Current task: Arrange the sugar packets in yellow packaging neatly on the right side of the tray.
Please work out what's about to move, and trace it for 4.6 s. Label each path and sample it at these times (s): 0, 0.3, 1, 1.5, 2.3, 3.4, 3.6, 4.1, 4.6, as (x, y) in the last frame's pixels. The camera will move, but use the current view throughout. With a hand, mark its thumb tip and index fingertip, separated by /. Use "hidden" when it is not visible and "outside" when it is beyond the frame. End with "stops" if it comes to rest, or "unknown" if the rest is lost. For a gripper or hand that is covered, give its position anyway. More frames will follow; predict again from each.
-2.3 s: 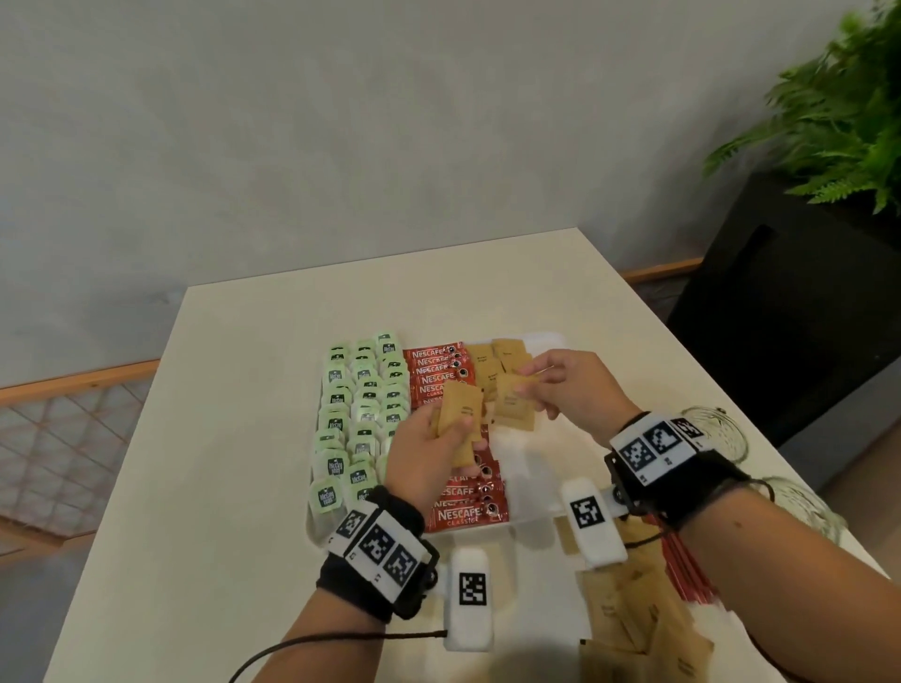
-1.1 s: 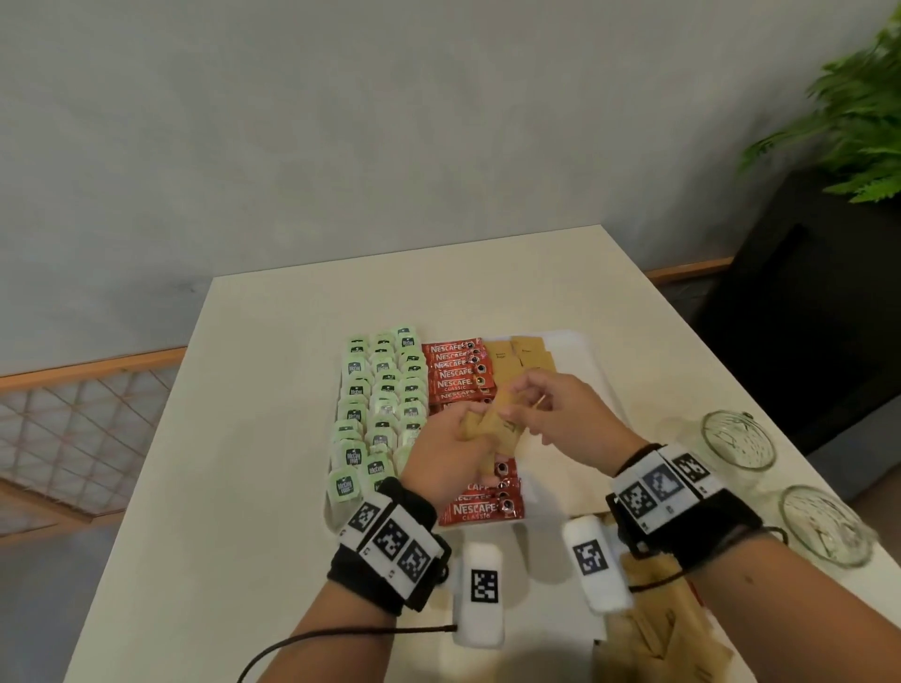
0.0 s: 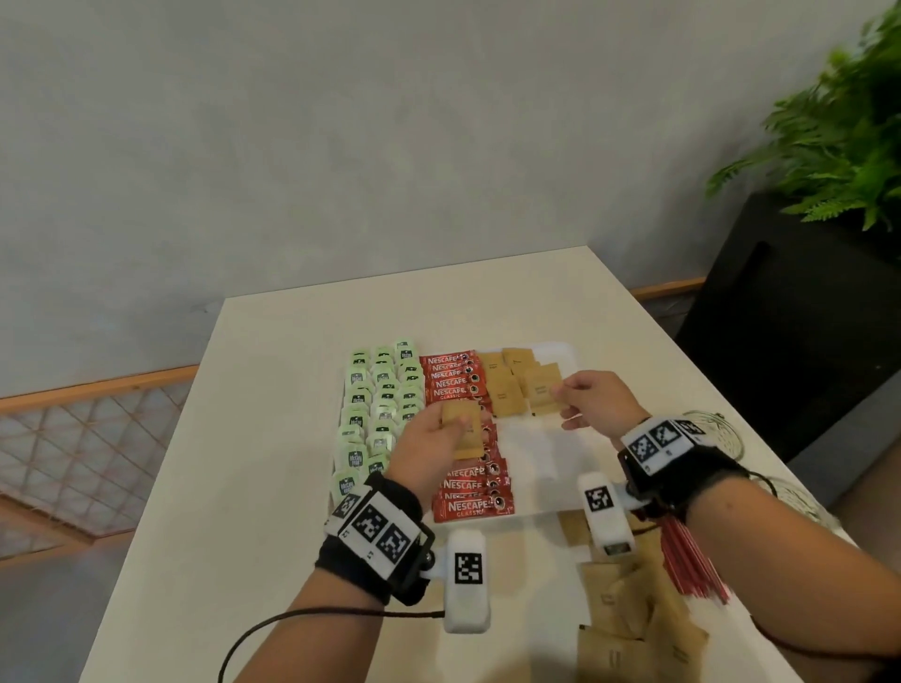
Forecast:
yellow-brown sugar packet: (463, 428) (451, 420) (479, 389) (507, 379) (512, 418) stops
yellow-brown sugar packet: hidden hidden hidden hidden hidden (676, 642) (675, 639) (676, 605) (588, 444)
yellow-brown sugar packet: hidden hidden hidden hidden hidden hidden hidden (612, 602) (502, 481)
yellow-brown sugar packet: hidden hidden hidden hidden hidden hidden hidden (603, 645) (489, 451)
left hand: (464, 415)/(481, 407) (447, 396)/(462, 393) (469, 405)/(474, 405) (483, 401)/(485, 403) (458, 408)/(466, 407) outside/(638, 632) outside/(630, 636) (611, 610)/(596, 589) (493, 460)/(502, 456)
right hand: (552, 391)/(555, 396) (551, 398)/(559, 405) (494, 396)/(496, 405) (509, 371)/(513, 372) (513, 406)/(527, 413) outside/(685, 620) outside/(695, 632) (681, 632)/(685, 633) (601, 444)/(606, 429)

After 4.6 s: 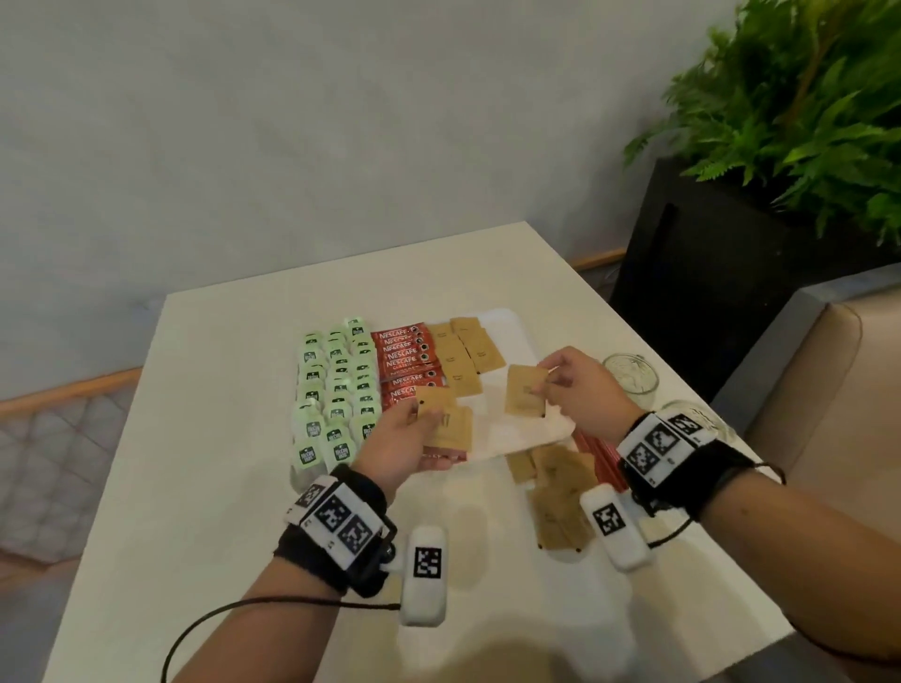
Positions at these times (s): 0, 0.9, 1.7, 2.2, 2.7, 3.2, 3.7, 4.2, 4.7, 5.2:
yellow-brown sugar packet: (527, 390) (490, 368) stops
yellow-brown sugar packet: (449, 427) (419, 381) (463, 382) (468, 336) (468, 390) stops
yellow-brown sugar packet: (435, 401) (396, 362) (448, 403) (415, 371) (391, 381) (418, 383) (490, 345) (499, 384) stops
left hand: (439, 408)/(448, 406) (406, 370)/(411, 367) (451, 394)/(455, 392) (421, 367)/(423, 356) (378, 369)/(394, 370) (413, 380)/(412, 373) (442, 353)/(443, 343) (464, 393)/(462, 374) (491, 400)/(487, 381) (560, 510)/(541, 475)
right hand: (536, 388)/(540, 374) (487, 345)/(494, 342) (467, 377)/(457, 380) (482, 337)/(482, 344) (475, 386)/(488, 397) (464, 360)/(480, 366) (497, 355)/(504, 358) (510, 387)/(515, 391) (519, 377)/(534, 367) (587, 535)/(573, 488)

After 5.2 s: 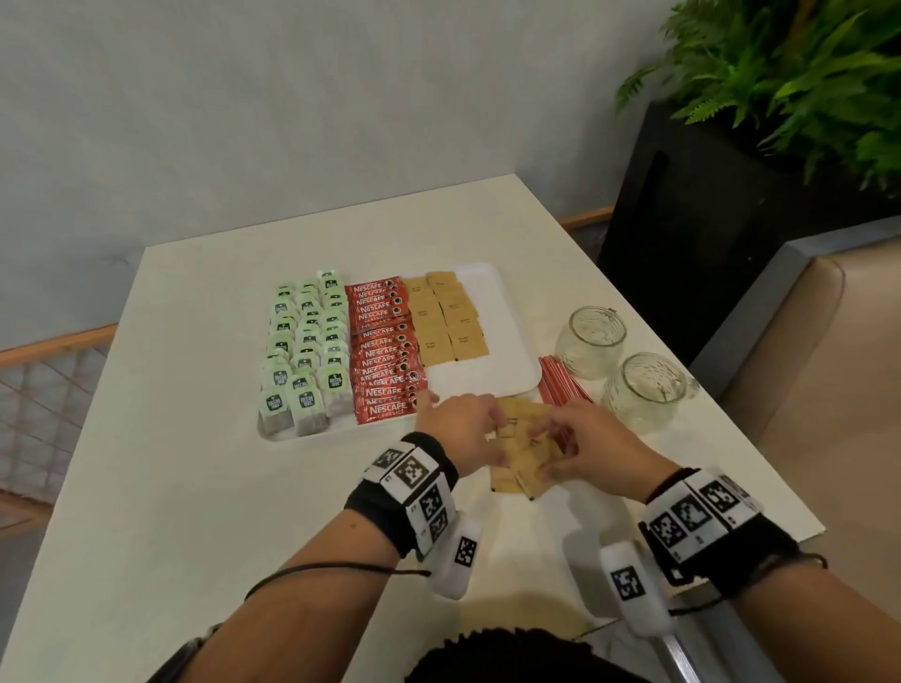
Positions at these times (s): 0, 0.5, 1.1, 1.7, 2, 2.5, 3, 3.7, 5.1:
yellow-brown sugar packet: hidden hidden hidden hidden hidden hidden (541, 448) (529, 431) (445, 358)
yellow-brown sugar packet: hidden (554, 470) (564, 482) (582, 445) (574, 443) (544, 410) (524, 387) (456, 405) (356, 347)
yellow-brown sugar packet: hidden hidden hidden hidden hidden hidden hidden (462, 430) (365, 370)
left hand: (515, 457)/(501, 425) (499, 455)/(495, 464) (530, 433)/(531, 441) (552, 473)/(545, 416) (544, 451)/(533, 438) (510, 399)/(514, 411) (527, 371)/(533, 376) (484, 414)/(483, 403) (375, 346)/(373, 339)
right hand: (540, 481)/(531, 437) (554, 487)/(568, 474) (570, 478)/(581, 491) (604, 458)/(608, 469) (595, 453)/(596, 461) (557, 413)/(575, 427) (534, 391)/(543, 397) (526, 463)/(536, 413) (458, 350)/(463, 358)

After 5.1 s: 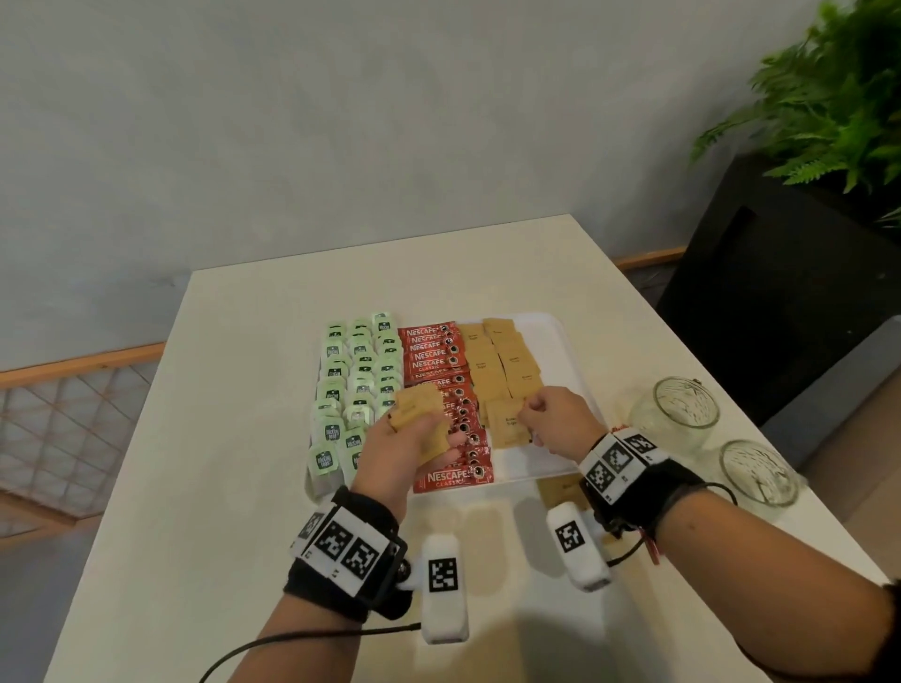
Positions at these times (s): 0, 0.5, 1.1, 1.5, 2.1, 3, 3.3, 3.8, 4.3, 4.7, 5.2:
yellow-brown sugar packet: (421, 410) (470, 418) (525, 415) (527, 416) (541, 414) hidden hidden hidden (524, 399) (524, 399) hidden
yellow-brown sugar packet: hidden hidden hidden hidden (465, 444) (499, 456) (530, 448) (541, 405) (511, 439) stops
yellow-brown sugar packet: (429, 437) (468, 442) (476, 465) (485, 432) (468, 455) (504, 482) (476, 472) (448, 452) (421, 442) (448, 443) (533, 401)
left hand: (443, 412)/(438, 401) (496, 445)/(494, 422) (500, 441)/(501, 438) (523, 437)/(522, 420) (480, 433)/(477, 425) (512, 469)/(524, 436) (502, 468)/(503, 451) (452, 440)/(468, 434) (405, 417)/(424, 414) (434, 410)/(448, 412) (518, 402)/(502, 384)
right hand: (523, 413)/(528, 423) (499, 392)/(499, 408) (556, 393)/(548, 407) (532, 424)/(541, 432) (544, 408)/(554, 394) (524, 439)/(526, 456) (551, 435)/(550, 449) (550, 407)/(553, 410) (518, 439)/(528, 449) (508, 414)/(526, 426) (540, 414)/(542, 411)

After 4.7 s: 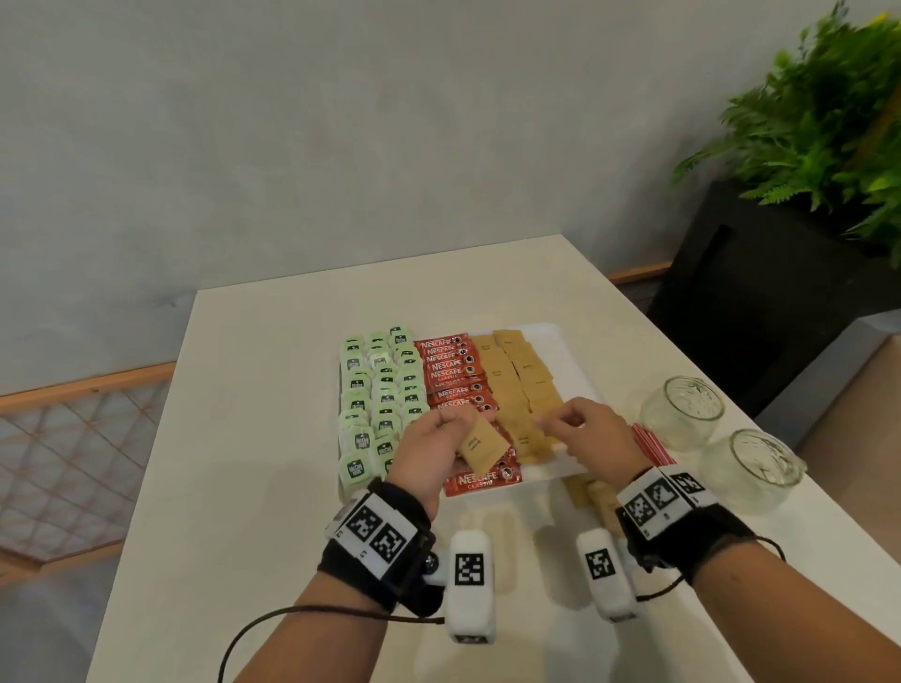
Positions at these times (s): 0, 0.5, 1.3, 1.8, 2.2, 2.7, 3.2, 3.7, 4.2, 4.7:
yellow-brown sugar packet: (481, 444) (564, 399) (567, 437) (572, 438) (572, 438) (572, 438) (572, 438) hidden hidden hidden
yellow-brown sugar packet: (615, 506) (615, 506) (615, 506) (615, 506) (630, 521) (648, 538) (632, 459) (576, 445) stops
yellow-brown sugar packet: hidden (580, 489) (580, 489) (580, 489) (601, 494) (606, 526) (595, 547) (540, 474) (550, 412) (542, 431)
left hand: (469, 413)/(480, 415) (550, 400)/(533, 384) (525, 439)/(533, 425) (566, 454)/(574, 451) (596, 491)/(591, 491) (631, 524)/(584, 483) (616, 539)/(579, 511) (539, 445)/(537, 470) (525, 412)/(527, 415) (527, 434)/(508, 412)
right hand: (535, 415)/(551, 426) (572, 410)/(570, 409) (563, 420)/(570, 421) (611, 463)/(609, 447) (628, 555)/(628, 512) (645, 558)/(637, 516) (639, 446)/(631, 448) (579, 425)/(577, 430) (555, 422)/(562, 428) (550, 417)/(557, 424)

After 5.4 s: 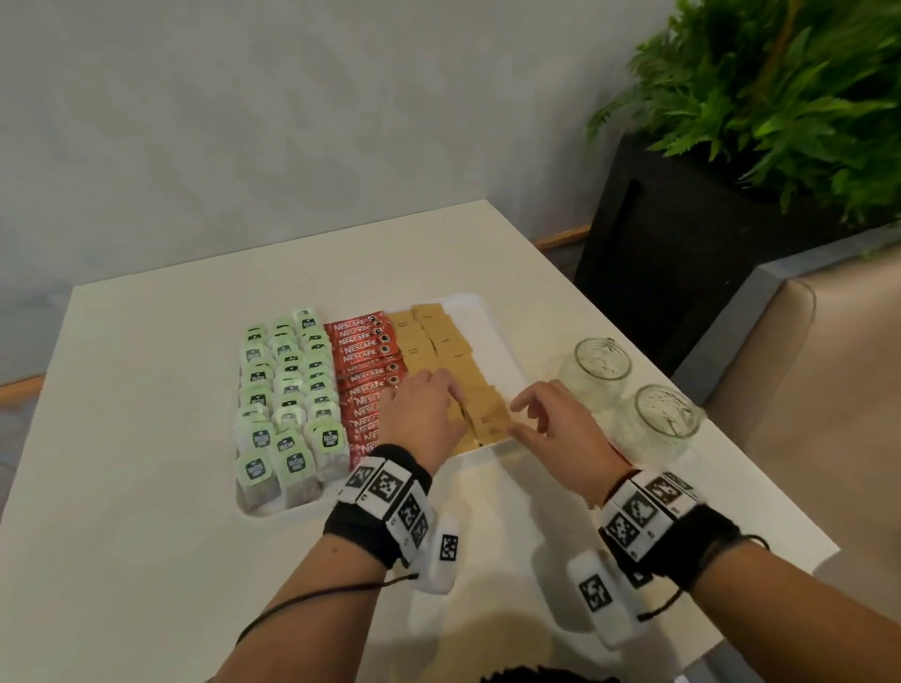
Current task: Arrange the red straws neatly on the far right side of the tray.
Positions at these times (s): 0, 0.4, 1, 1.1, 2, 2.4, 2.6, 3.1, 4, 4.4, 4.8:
bunch of red straws: (604, 451) (601, 444) (615, 441) (614, 442) (504, 517) (472, 527) (466, 521) (504, 467) (559, 363) (586, 345) (596, 331)
left hand: (463, 417)/(462, 396) (561, 450)/(537, 465) (572, 466)/(546, 429) (561, 448)/(546, 427) (471, 481)/(474, 462) (456, 491)/(462, 465) (442, 491)/(458, 462) (497, 455)/(492, 455) (519, 325)/(535, 347) (536, 311)/(552, 337) (526, 334)/(512, 356)
right hand: (508, 424)/(512, 411) (563, 430)/(567, 426) (583, 448)/(570, 469) (583, 451)/(568, 460) (499, 501)/(499, 485) (484, 495)/(481, 486) (477, 502)/(477, 482) (517, 440)/(485, 400) (526, 410)/(510, 281) (519, 410)/(505, 267) (539, 208)/(497, 191)

